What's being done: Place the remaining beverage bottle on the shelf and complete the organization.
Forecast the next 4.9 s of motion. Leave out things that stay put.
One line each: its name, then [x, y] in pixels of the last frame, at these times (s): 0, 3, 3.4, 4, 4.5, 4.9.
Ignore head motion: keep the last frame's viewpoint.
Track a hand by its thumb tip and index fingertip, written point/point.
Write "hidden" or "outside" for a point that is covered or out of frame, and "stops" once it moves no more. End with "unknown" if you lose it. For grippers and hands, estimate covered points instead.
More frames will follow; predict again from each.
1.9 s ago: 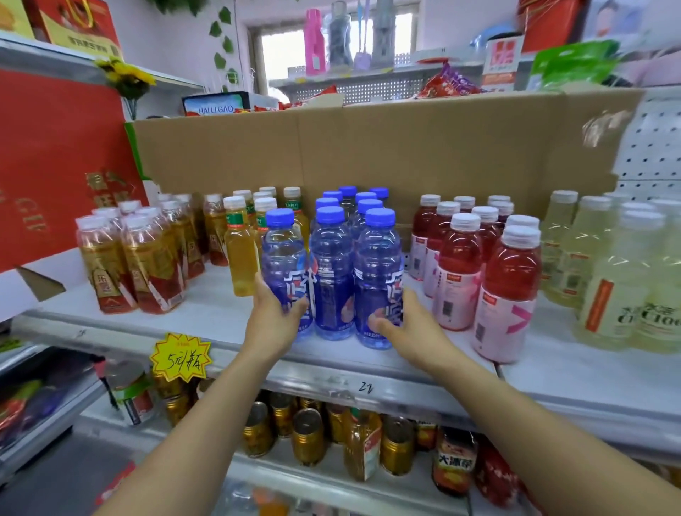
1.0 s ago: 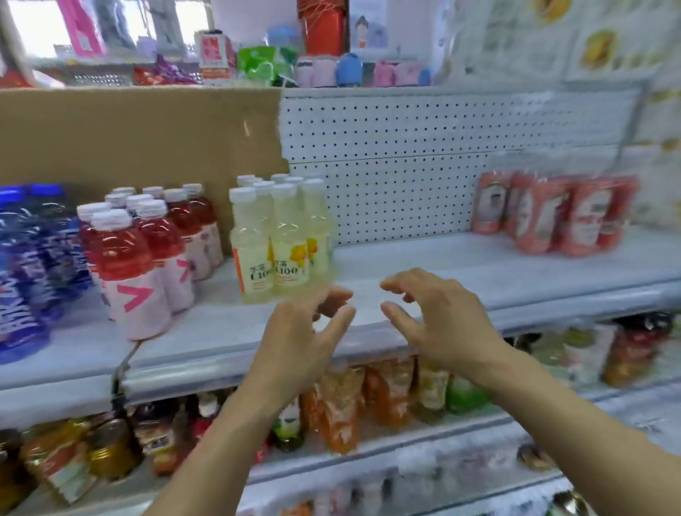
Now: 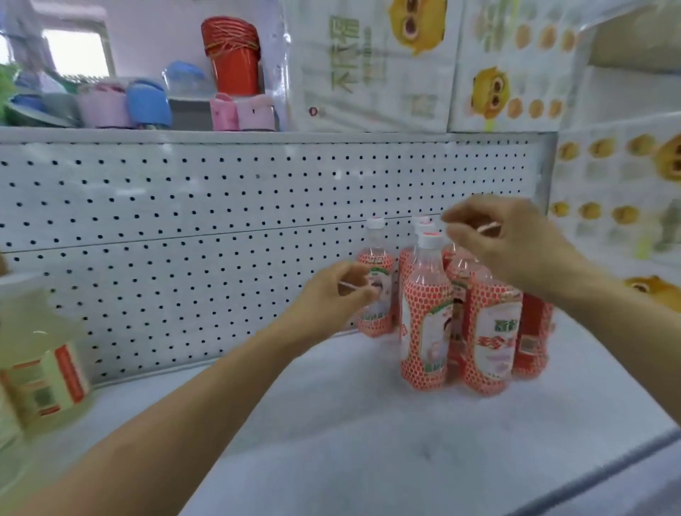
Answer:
red-patterned lychee soda bottle: [492, 325] [492, 325] [343, 379] [309, 356] stops
red-patterned lychee soda bottle: [427, 319] [291, 370] [279, 371] [259, 358] stops
red-patterned lychee soda bottle: hidden [314, 331] [266, 312] stops
red-patterned lychee soda bottle: hidden [418, 278] [418, 278] [418, 278] [418, 278] [437, 275]
red-patterned lychee soda bottle: [533, 325] [533, 325] [533, 325] [533, 325] [463, 278] [468, 271]
left hand: [374, 287]/[373, 273] [341, 383]/[272, 324] [329, 393]/[279, 337] [332, 371]/[264, 286] [405, 303]/[365, 287] [420, 300]/[383, 283]
right hand: [446, 229]/[439, 221] [386, 293]/[353, 313] [333, 459]/[336, 337] [393, 357]/[387, 317] [441, 301]/[455, 274] [451, 296]/[465, 271]

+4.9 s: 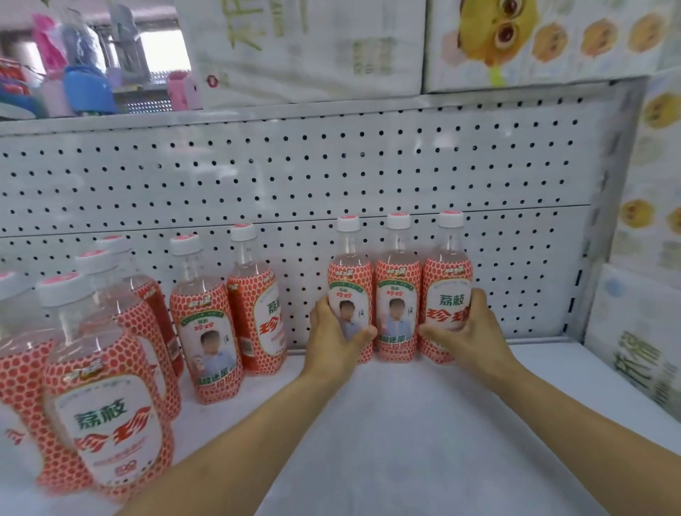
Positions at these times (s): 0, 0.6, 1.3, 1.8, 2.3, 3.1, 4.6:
red-patterned lychee soda bottle: [104, 399] [104, 399] [104, 399] [105, 400] [246, 378] [345, 344] [347, 331]
red-patterned lychee soda bottle: [23, 399] [23, 399] [23, 399] [23, 399] [23, 399] [23, 399] [62, 401]
red-patterned lychee soda bottle: [205, 332] [205, 332] [205, 332] [205, 332] [205, 332] [205, 332] [215, 365]
red-patterned lychee soda bottle: [256, 311] [256, 311] [256, 311] [259, 313] [343, 362] [420, 341] [412, 333]
red-patterned lychee soda bottle: [350, 298] [351, 299] [342, 279] stops
red-patterned lychee soda bottle: [397, 298] [399, 301] [386, 287] stops
left hand: [372, 328]/[334, 298] [373, 325]/[337, 300] [269, 390]/[262, 342] [136, 421]/[45, 363] [235, 435]/[206, 365] [373, 387]/[340, 334] [106, 431]/[64, 400]
right hand: [418, 329]/[450, 295] [418, 326]/[452, 296] [263, 336]/[282, 287] [238, 336]/[265, 296] [306, 389]/[334, 333] [382, 397]/[409, 338] [187, 415]/[221, 364]

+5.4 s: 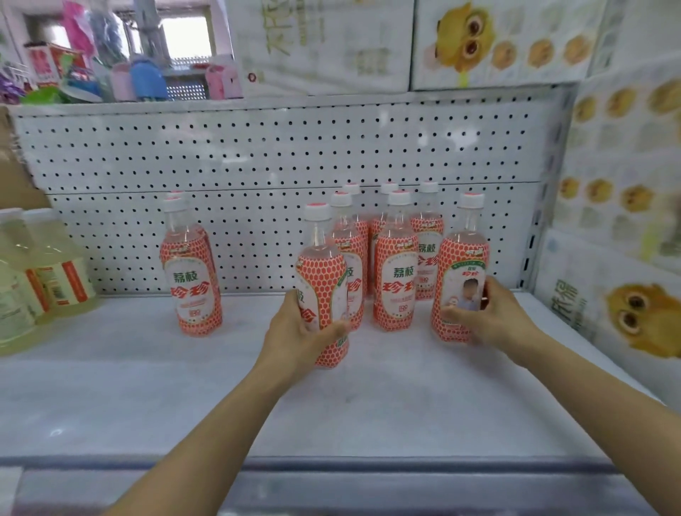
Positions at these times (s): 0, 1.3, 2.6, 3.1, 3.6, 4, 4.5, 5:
red-patterned lychee soda bottle: [347, 261] [352, 262] [345, 243] stops
red-patterned lychee soda bottle: [322, 296] [277, 288] [284, 286] [302, 296] [329, 300] [399, 294] stops
red-patterned lychee soda bottle: [190, 277] [190, 277] [190, 277] [188, 283] [222, 294] [308, 295] [279, 284] [279, 284]
red-patterned lychee soda bottle: [461, 279] [434, 268] [429, 250] stops
left hand: [352, 322]/[321, 295] [376, 297]/[327, 256] [203, 302]/[160, 282] [215, 314]/[203, 288] [262, 329]/[245, 293] [350, 331]/[324, 296] [319, 307]/[291, 273] [217, 271]/[188, 253]
right hand: [438, 310]/[455, 285] [411, 302]/[438, 280] [254, 324]/[294, 276] [282, 337]/[294, 286] [300, 333]/[329, 288] [386, 332]/[392, 285] [364, 304]/[402, 262] [361, 304]/[407, 264]

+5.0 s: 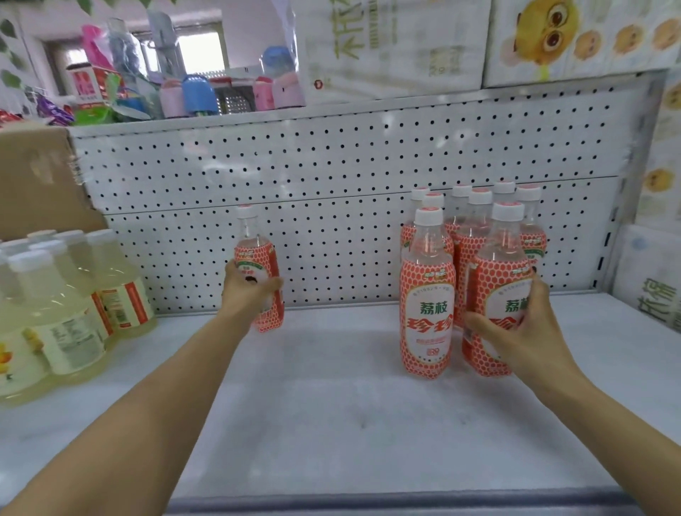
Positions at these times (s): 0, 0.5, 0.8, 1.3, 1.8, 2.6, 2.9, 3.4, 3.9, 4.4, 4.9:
red-patterned lychee soda bottle: [257, 279] [325, 335] [457, 352] [608, 316] [571, 295] [574, 306] [581, 297] [607, 290] [529, 336] hidden hidden
red-patterned lychee soda bottle: [428, 305] [428, 305] [428, 305] [433, 301] [445, 294] [447, 297] [447, 295] [473, 299] [436, 312] hidden hidden
left hand: [282, 284]/[248, 267] [370, 348]/[329, 310] [521, 385]/[452, 322] [453, 349]/[413, 306] [463, 338]/[424, 302] [466, 339]/[428, 303] [466, 341]/[428, 302] [492, 339]/[442, 286] [261, 382]/[254, 351] outside outside
right hand: [460, 314]/[505, 269] [480, 341]/[513, 297] [422, 410]/[456, 334] [568, 347]/[596, 304] [546, 304]/[587, 259] [491, 257]/[488, 180] [543, 293]/[591, 230] [544, 333]/[578, 264] [291, 384]/[285, 358] [57, 376]/[94, 318] [47, 366]/[91, 319]

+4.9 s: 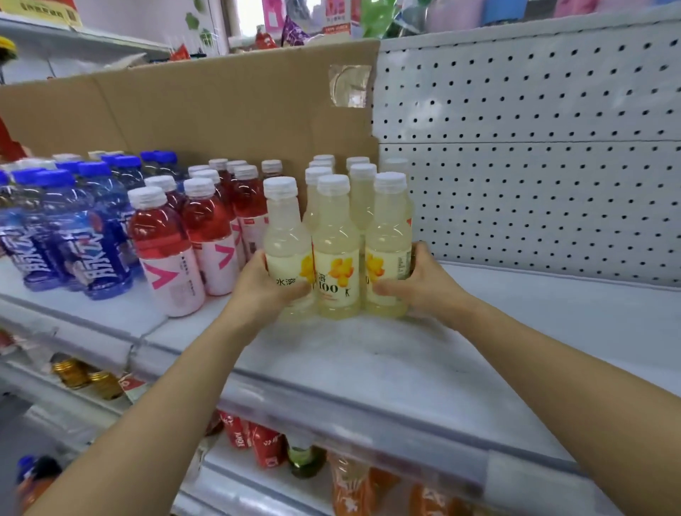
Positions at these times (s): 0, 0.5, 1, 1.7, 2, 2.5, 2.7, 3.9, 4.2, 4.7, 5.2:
pale yellow C100 drink bottle: [287, 253] [367, 275] [468, 248] [489, 225] stops
pale yellow C100 drink bottle: [336, 253] [336, 253] [336, 253] [336, 253] [336, 253] [338, 252] [342, 253] [617, 249] [607, 234] stops
pale yellow C100 drink bottle: [387, 251] [433, 261] [539, 249] [547, 224] [551, 213] stops
pale yellow C100 drink bottle: [316, 202] [316, 202] [316, 202] [316, 202] [316, 202] [316, 202] [315, 233] [467, 256] [491, 248] [485, 249] [485, 251]
left hand: [307, 291]/[296, 260] [389, 318]/[368, 276] [486, 282]/[462, 246] [501, 253]/[489, 225] [498, 250]/[469, 216] [315, 228]/[311, 216] [313, 240]/[295, 222] [501, 286]/[477, 247] [515, 280]/[497, 233] [504, 280]/[496, 236] [464, 241]/[461, 219]
right hand: [371, 287]/[393, 249] [411, 296]/[437, 262] [520, 283]/[534, 253] [531, 254]/[544, 231] [545, 229]/[579, 192] [331, 289]/[351, 246] [326, 282]/[344, 252] [582, 279]/[613, 253] [578, 262]/[602, 243] [623, 196]/[647, 171] [598, 247]/[646, 223]

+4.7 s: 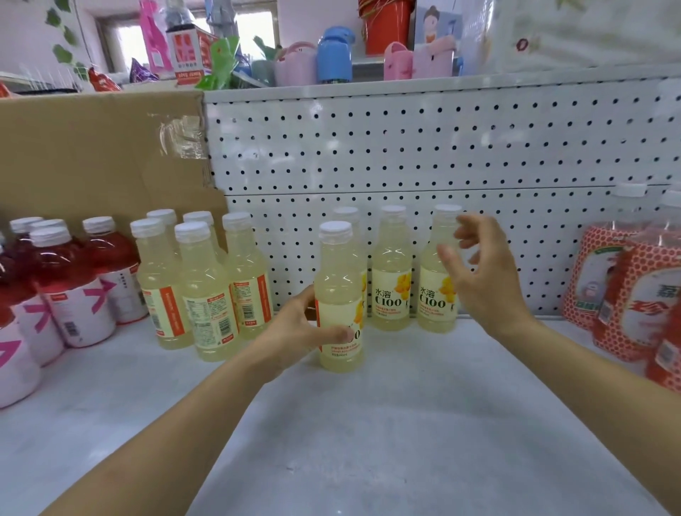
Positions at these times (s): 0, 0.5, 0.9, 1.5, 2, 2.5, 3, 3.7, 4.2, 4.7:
pale yellow C100 drink bottle: [354, 239] [354, 239] [359, 253] [329, 234] stops
pale yellow C100 drink bottle: [439, 275] [439, 275] [434, 271] [417, 266] stops
pale yellow C100 drink bottle: [338, 303] [341, 304] [341, 304] [340, 302] [360, 299] [400, 303] [407, 295] [398, 296] stops
pale yellow C100 drink bottle: [206, 298] [206, 298] [206, 298] [206, 298] [216, 301] [272, 313] [343, 297] [336, 287] stops
pale yellow C100 drink bottle: [162, 290] [162, 290] [162, 290] [162, 290] [162, 290] [162, 290] [162, 290] [162, 290] [175, 292] [193, 309]
pale yellow C100 drink bottle: [247, 279] [247, 279] [247, 279] [247, 279] [247, 279] [247, 279] [247, 279] [247, 279] [236, 290] [236, 315]
left hand: [352, 338]/[343, 291] [319, 297]/[318, 271] [331, 291]/[342, 288] [302, 305]/[308, 295] [229, 345]/[215, 296] [297, 362]/[286, 315] [363, 341]/[343, 299] [246, 318]/[231, 285] [185, 329]/[165, 292] [201, 361]/[194, 312]
right hand: [440, 245]/[455, 221] [439, 290]/[475, 263] [418, 299]/[445, 279] [324, 339]/[336, 293] [334, 332]/[364, 301] [367, 337]/[398, 298] [381, 333]/[406, 301] [274, 327]/[281, 284] [217, 326]/[248, 264] [198, 367]/[235, 308]

